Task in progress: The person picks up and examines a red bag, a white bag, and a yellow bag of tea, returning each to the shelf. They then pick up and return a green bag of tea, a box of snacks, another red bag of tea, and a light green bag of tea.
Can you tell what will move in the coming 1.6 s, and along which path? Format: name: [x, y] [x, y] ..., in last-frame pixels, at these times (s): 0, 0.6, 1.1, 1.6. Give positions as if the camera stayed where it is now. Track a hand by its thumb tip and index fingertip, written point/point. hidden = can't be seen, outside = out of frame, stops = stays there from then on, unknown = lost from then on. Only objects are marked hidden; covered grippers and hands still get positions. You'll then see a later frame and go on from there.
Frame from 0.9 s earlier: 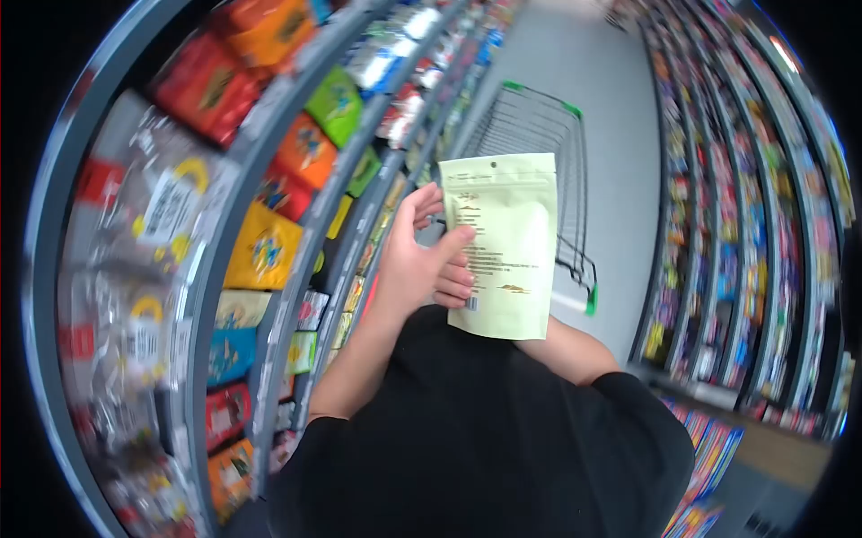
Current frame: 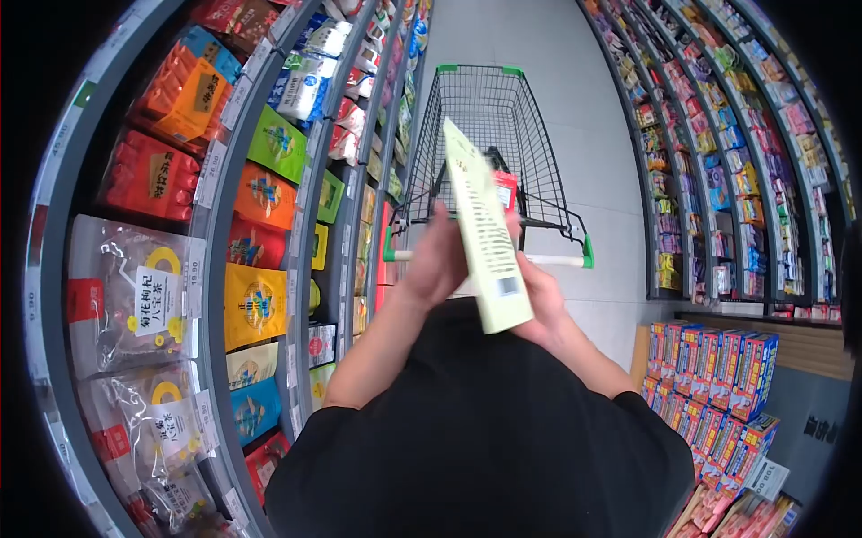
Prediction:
light green tea bag: [485, 226] [434, 211] [506, 188] [486, 169]
left hand: [452, 206]/[497, 201] [425, 218]/[428, 209] [435, 247]/[424, 245] [429, 228]/[422, 239]
right hand: [516, 255]/[484, 253] [482, 249]/[459, 245] [509, 192]/[512, 203] [500, 183]/[501, 188]

